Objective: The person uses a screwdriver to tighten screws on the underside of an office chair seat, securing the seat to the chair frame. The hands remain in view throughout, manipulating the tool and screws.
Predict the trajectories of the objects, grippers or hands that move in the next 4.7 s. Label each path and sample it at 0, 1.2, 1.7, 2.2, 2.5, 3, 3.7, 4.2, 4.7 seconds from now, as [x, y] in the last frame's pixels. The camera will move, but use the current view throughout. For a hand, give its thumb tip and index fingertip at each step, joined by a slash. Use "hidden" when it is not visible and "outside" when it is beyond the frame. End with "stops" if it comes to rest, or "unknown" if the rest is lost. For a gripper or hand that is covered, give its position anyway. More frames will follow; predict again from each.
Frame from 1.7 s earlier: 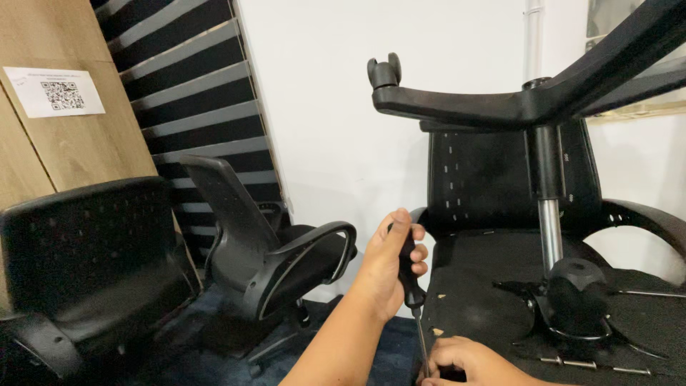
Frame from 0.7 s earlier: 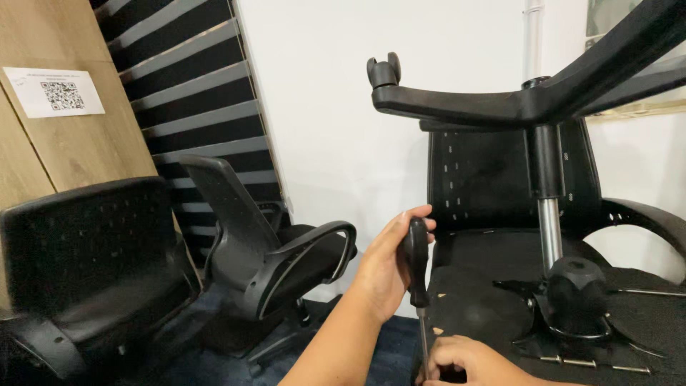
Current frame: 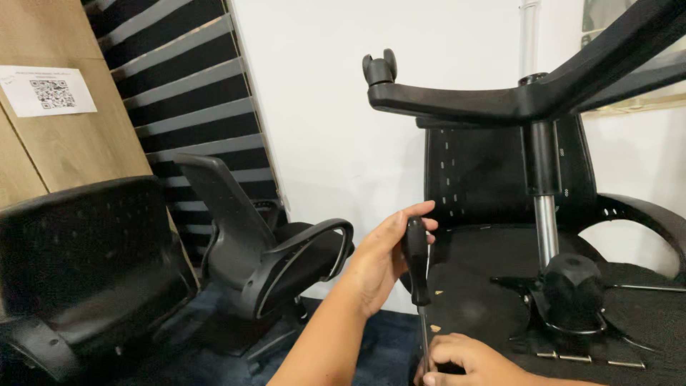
black-handled screwdriver: [420, 295] [403, 294] [390, 287] [383, 286] [392, 295] stops
left hand: [400, 214]/[426, 207] [396, 214]/[403, 214] [361, 210]/[381, 208] [356, 211]/[375, 213] [373, 218]/[392, 225] stops
right hand: [427, 380]/[432, 381] outside outside/[419, 373] outside/[413, 365] outside/[404, 350] [426, 378]/[407, 346] outside/[405, 343] outside/[406, 347] outside/[427, 383]

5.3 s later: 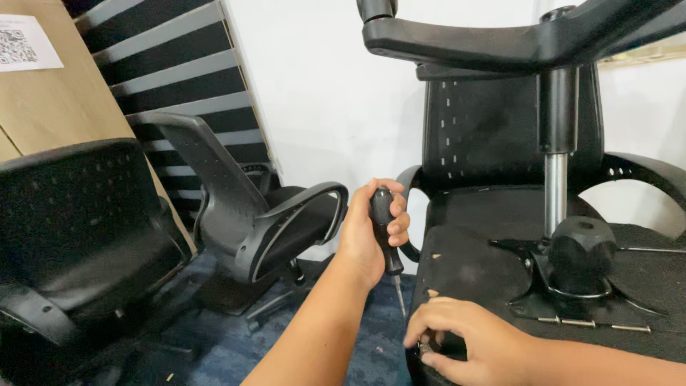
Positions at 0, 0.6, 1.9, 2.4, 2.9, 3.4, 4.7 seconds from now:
right hand: [427, 362]/[418, 350] [421, 353]/[425, 338] [426, 362]/[417, 345] [427, 359]/[417, 350] [423, 361]/[414, 346] [426, 358]/[421, 347] [467, 303]/[467, 295]

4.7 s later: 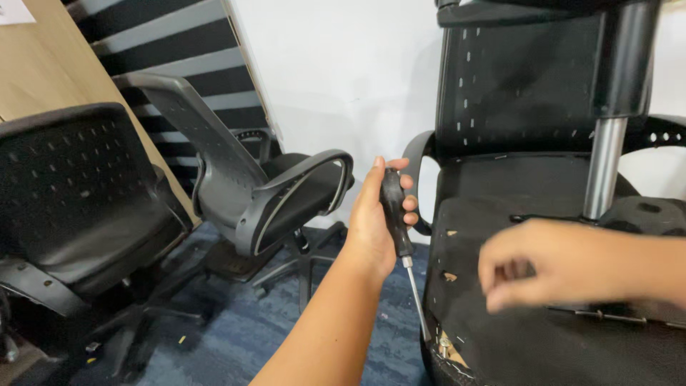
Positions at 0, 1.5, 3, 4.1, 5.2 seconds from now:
black-handled screwdriver: [404, 250] [401, 263] [510, 248] outside [263, 375]
left hand: [377, 160]/[405, 164] [376, 182]/[400, 187] outside/[619, 342] outside unknown
right hand: [500, 307]/[498, 296] [450, 367]/[448, 357] [433, 379]/[427, 364] [442, 368]/[437, 358] outside/[433, 353]

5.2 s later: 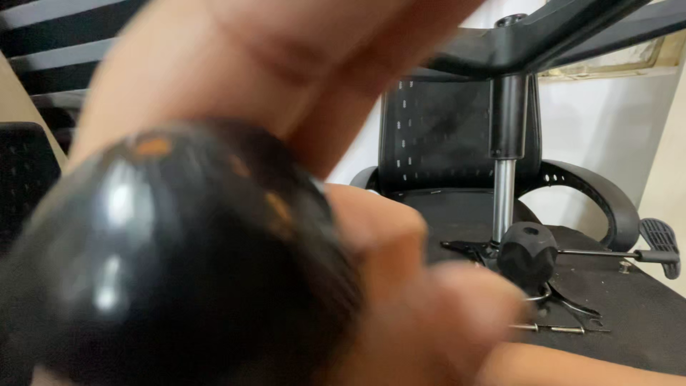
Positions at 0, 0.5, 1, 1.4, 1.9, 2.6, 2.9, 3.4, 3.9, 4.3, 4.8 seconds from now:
black-handled screwdriver: [198, 273] [323, 126] [324, 249] [325, 295] [323, 288] [312, 287] [323, 291] stops
left hand: [588, 363]/[625, 271] [573, 371]/[611, 229] unknown
right hand: [374, 369]/[361, 336] [384, 347]/[378, 335] [388, 368]/[383, 360] [373, 375]/[368, 363] [378, 360]/[371, 354] [377, 369]/[373, 359] [374, 366]/[372, 357] [375, 364]/[370, 357] [372, 374]/[365, 360] [380, 373]/[369, 370] [379, 377]/[365, 355]

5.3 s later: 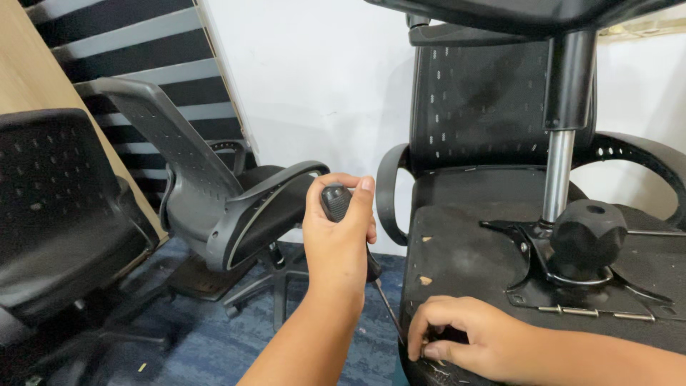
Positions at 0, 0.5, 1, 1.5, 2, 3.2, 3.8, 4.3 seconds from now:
black-handled screwdriver: [372, 268] [373, 268] [375, 270] [373, 269] [372, 267] [373, 268] [387, 268] [385, 266]
silver screw: [423, 350] [422, 345] [422, 342] [421, 353] hidden hidden hidden [538, 307]
left hand: [369, 181]/[358, 185] [371, 182]/[361, 185] [373, 181]/[362, 185] [372, 182]/[361, 185] [369, 182]/[359, 186] [373, 182]/[364, 181] [395, 184]/[389, 177] [391, 181]/[385, 177]
right hand: [430, 356]/[419, 351] [426, 354]/[416, 349] [420, 360]/[414, 333] [428, 342]/[417, 329] [488, 315]/[476, 304] [523, 314]/[513, 304] [528, 305]/[518, 299] [557, 313]/[543, 297]

